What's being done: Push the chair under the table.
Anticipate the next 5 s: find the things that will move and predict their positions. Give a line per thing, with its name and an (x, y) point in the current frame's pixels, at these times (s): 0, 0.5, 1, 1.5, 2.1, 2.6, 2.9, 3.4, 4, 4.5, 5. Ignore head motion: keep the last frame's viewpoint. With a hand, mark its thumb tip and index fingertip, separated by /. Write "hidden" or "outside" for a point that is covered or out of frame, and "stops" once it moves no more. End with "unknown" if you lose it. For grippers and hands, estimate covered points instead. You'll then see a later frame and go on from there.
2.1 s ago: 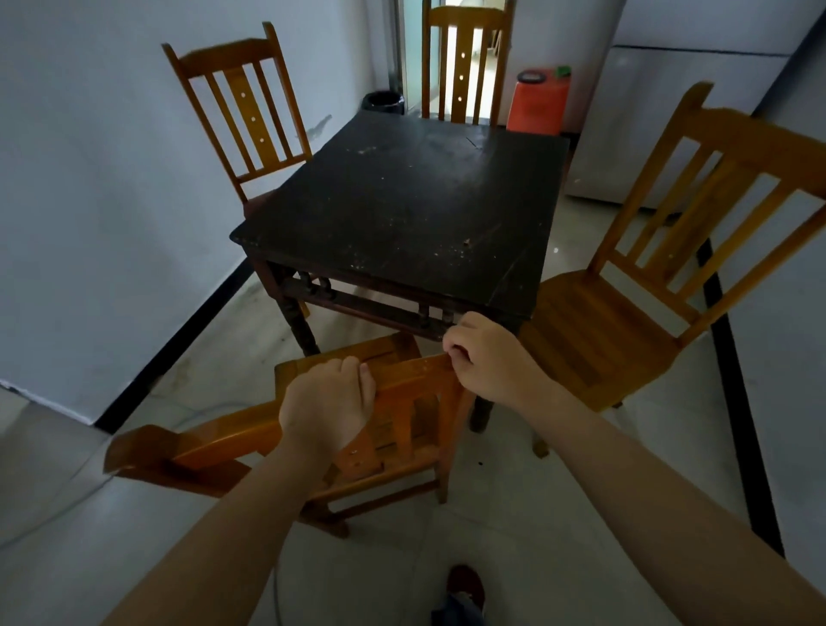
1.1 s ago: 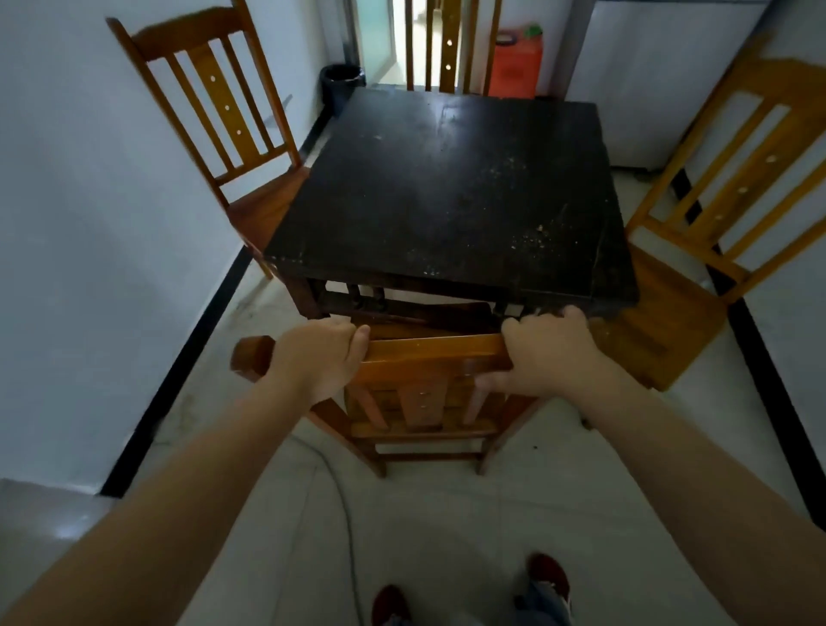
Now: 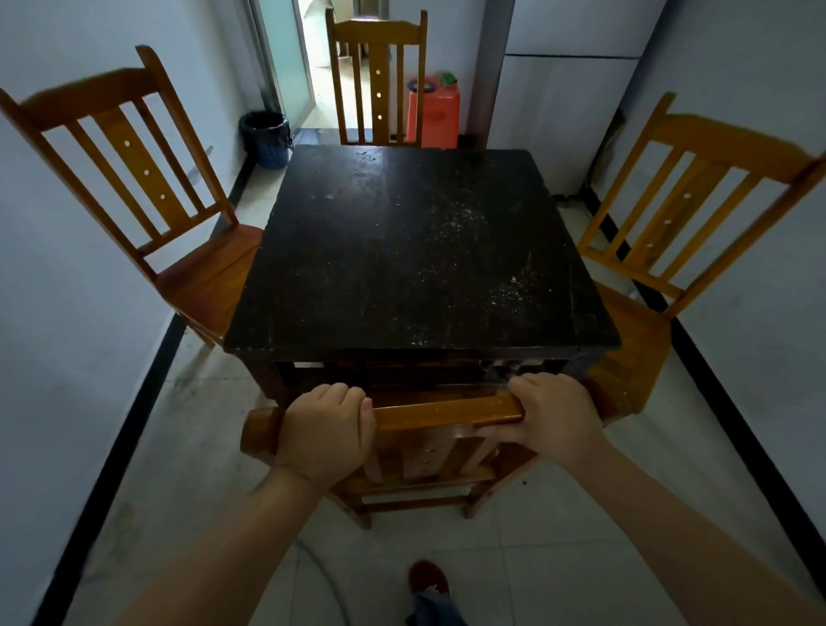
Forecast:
wooden slat-back chair: (426, 452) (413, 450) (410, 454) outside stops
wooden slat-back chair with a black cap: (674, 213) (674, 213) (674, 213) (674, 213) (674, 213) (674, 213) (677, 216) (641, 243) (648, 245) (657, 252) (652, 238)
left hand: (368, 382)/(356, 423) (342, 385)/(332, 416) (345, 395)/(334, 430) (416, 363)/(401, 365) (805, 199)/(790, 202) (822, 127)/(797, 136) (788, 123)/(763, 129) (760, 141)/(714, 150) (748, 149)/(711, 154) (752, 147)/(702, 148) (772, 161)/(723, 156)
right hand: (467, 426)/(518, 410) (447, 440)/(494, 411) (446, 438)/(493, 414) (511, 360)/(528, 350) outside outside outside (802, 115)/(787, 117) (713, 124)/(699, 120) (689, 139)/(681, 134) (727, 150)/(716, 131)

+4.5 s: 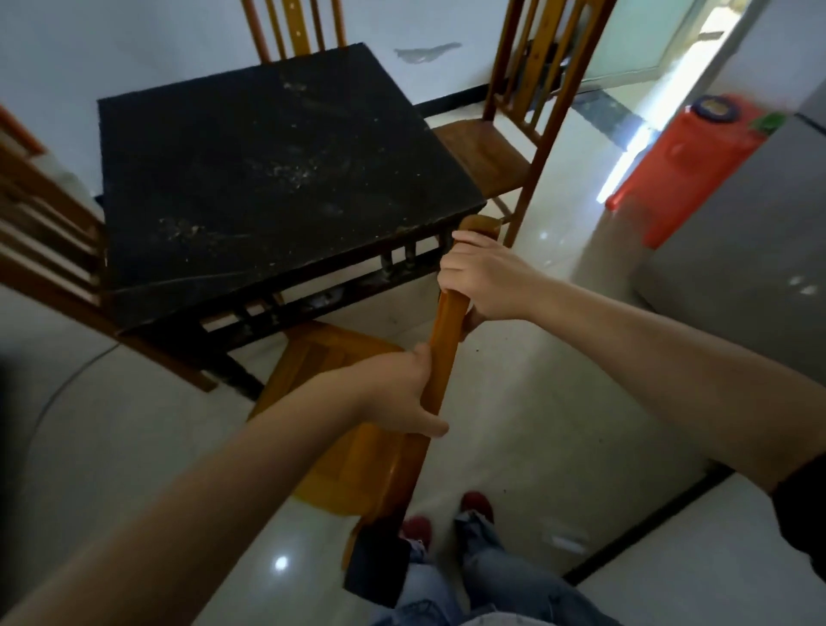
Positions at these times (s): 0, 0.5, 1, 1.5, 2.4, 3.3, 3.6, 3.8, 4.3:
wooden slat-back chair with a black cap: (407, 432) (412, 410) (407, 397) (398, 378) (377, 360) (376, 354) (387, 367) stops
left hand: (455, 423)/(440, 343) (406, 459)/(435, 383) (374, 374)/(352, 394) (357, 338)/(345, 369) (311, 280)/(305, 306) (311, 279)/(308, 300) (351, 221)/(341, 223) (437, 137)/(423, 140) outside
right hand: (456, 317)/(448, 293) (484, 402)/(503, 358) (432, 370)/(451, 335) (420, 341)/(436, 307) (386, 292)/(404, 259) (387, 287)/(400, 260) (441, 206)/(428, 175) (550, 137)/(550, 131) outside

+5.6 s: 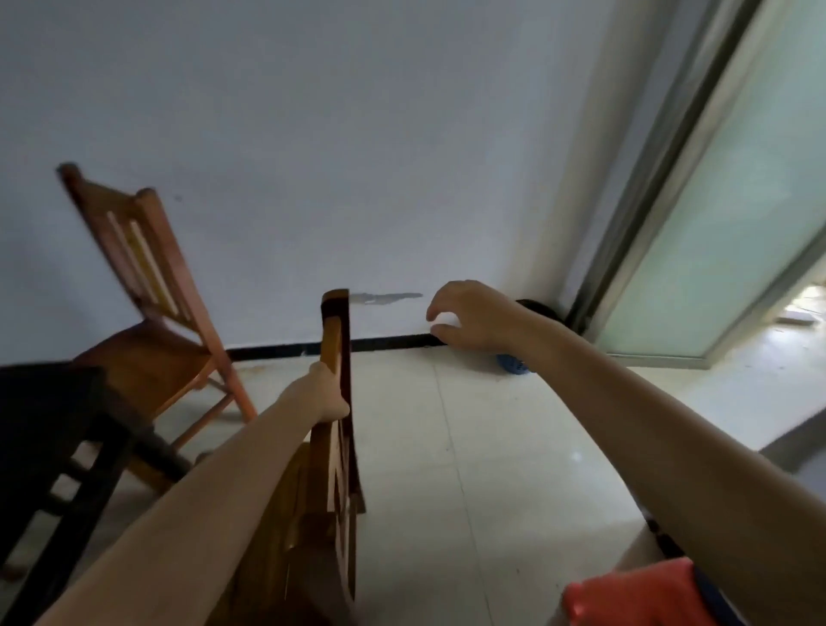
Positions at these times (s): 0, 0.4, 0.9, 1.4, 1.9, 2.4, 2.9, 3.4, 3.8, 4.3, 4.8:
wooden slat-back chair: (329, 452) (324, 463) (323, 479) (327, 455) (297, 475) (257, 498) (185, 529) (148, 538) (138, 537) (145, 541) (181, 618)
left hand: (345, 402)/(321, 375) (341, 410)/(320, 393) (338, 403)/(315, 401) (324, 376)/(328, 413) (258, 453)/(293, 477) (166, 505)/(204, 528) (30, 561)/(74, 585) outside outside outside (42, 432)/(23, 454)
right hand: (430, 324)/(425, 316) (349, 340)/(326, 336) (336, 370)/(326, 367) (334, 385)/(316, 377) (295, 395)/(276, 386) (247, 414)/(238, 398) (152, 455)/(161, 428) (106, 466)/(112, 439) (97, 469)/(102, 440) (103, 466)/(102, 435) (106, 351)/(77, 343)

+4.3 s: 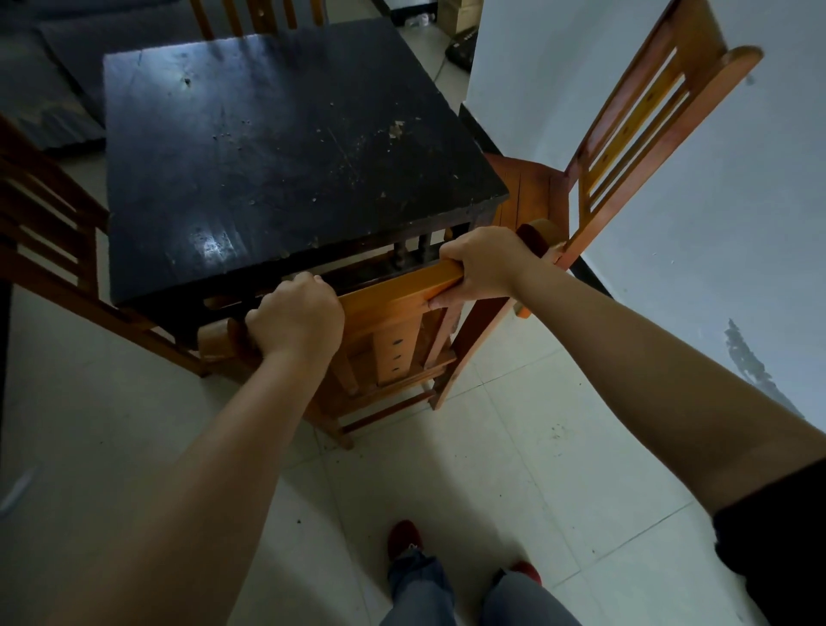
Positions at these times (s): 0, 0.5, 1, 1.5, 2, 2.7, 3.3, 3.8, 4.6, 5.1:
wooden slat-back chair: (395, 346) (484, 218) stops
wooden slat-back chair: (626, 136) (626, 136) (626, 136) (626, 136) (630, 126) (604, 148) (563, 151) (552, 147) (528, 113) (513, 109)
left hand: (311, 270)/(305, 295) (430, 238)/(409, 239) (682, 119)/(652, 111) (710, 60)/(685, 65) (730, 41)/(700, 60) (708, 91)/(667, 72) (647, 96)/(613, 81) (639, 79)/(609, 65) (615, 34)/(593, 4) (595, 22)/(564, 5)
right hand: (426, 300)/(450, 273) (528, 220)/(521, 188) (785, 123)/(776, 74) (814, 53)/(802, 30) (736, 32)/(724, 8) (687, 27)/(687, 33) (644, 37)/(633, 41) (638, 42)/(599, 67) outside/(560, 32) outside/(538, 28)

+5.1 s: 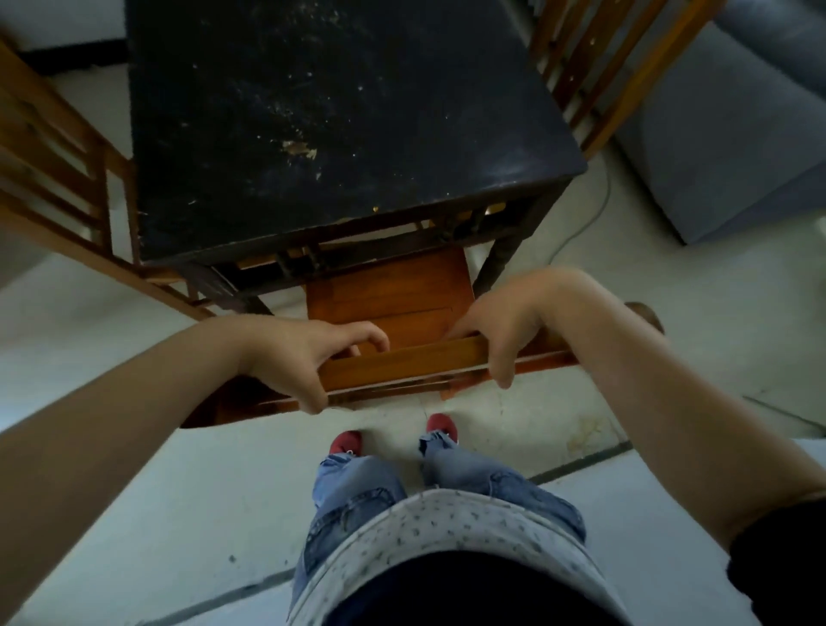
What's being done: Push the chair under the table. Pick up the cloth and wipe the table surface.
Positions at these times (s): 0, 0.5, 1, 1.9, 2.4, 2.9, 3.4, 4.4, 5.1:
wooden slat-back chair: (407, 364) (415, 373) (413, 372) (412, 363) (408, 366) (408, 372) (412, 369) (427, 330) (427, 330)
left hand: (332, 415)/(398, 354) (362, 407)/(383, 368) (369, 398)/(375, 367) (374, 383)/(378, 350) (370, 392)/(371, 359) (366, 397)/(365, 371) (373, 397)/(375, 362) outside outside
right hand: (490, 389)/(437, 344) (482, 382)/(421, 347) (493, 374)/(432, 354) (480, 369)/(427, 346) (480, 371)/(420, 344) (483, 371)/(416, 342) (486, 368)/(419, 339) (60, 284)/(64, 273) outside

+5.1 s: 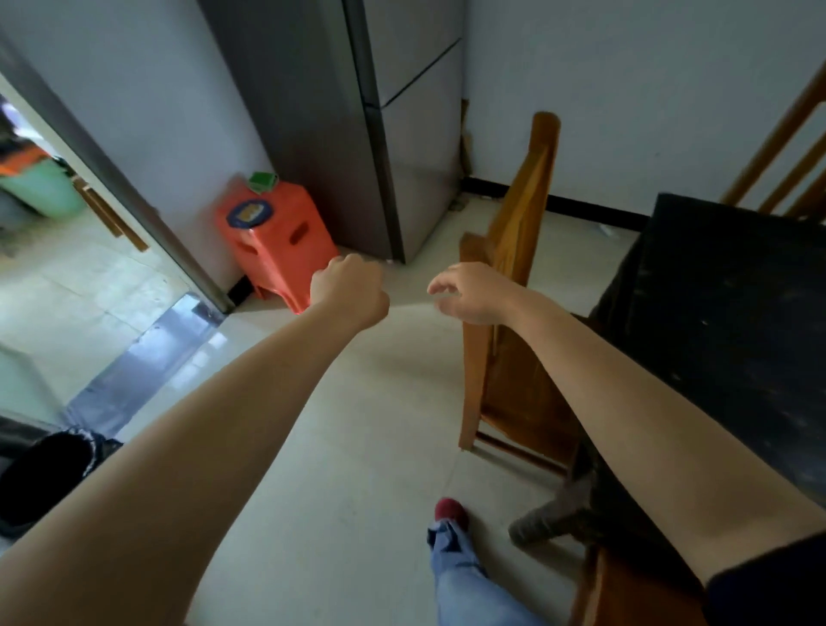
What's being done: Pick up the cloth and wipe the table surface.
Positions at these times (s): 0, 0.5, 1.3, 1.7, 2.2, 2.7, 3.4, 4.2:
green cloth: (262, 182) (262, 182) (262, 182) (262, 182) (262, 182) (259, 187) (273, 111) (400, 114)
left hand: (368, 284)/(371, 278) (266, 165)/(266, 163) (204, 127)/(203, 128) (201, 152)/(203, 155) (247, 203)/(241, 207) (249, 205)/(245, 214) (268, 118)/(268, 119) (401, 110)/(402, 108)
right hand: (431, 295)/(421, 282) (322, 155)/(319, 156) (262, 103)/(263, 110) (262, 134)/(264, 141) (268, 172)/(277, 171) (264, 186)/(268, 187) (282, 120)/(284, 116) (409, 125)/(413, 123)

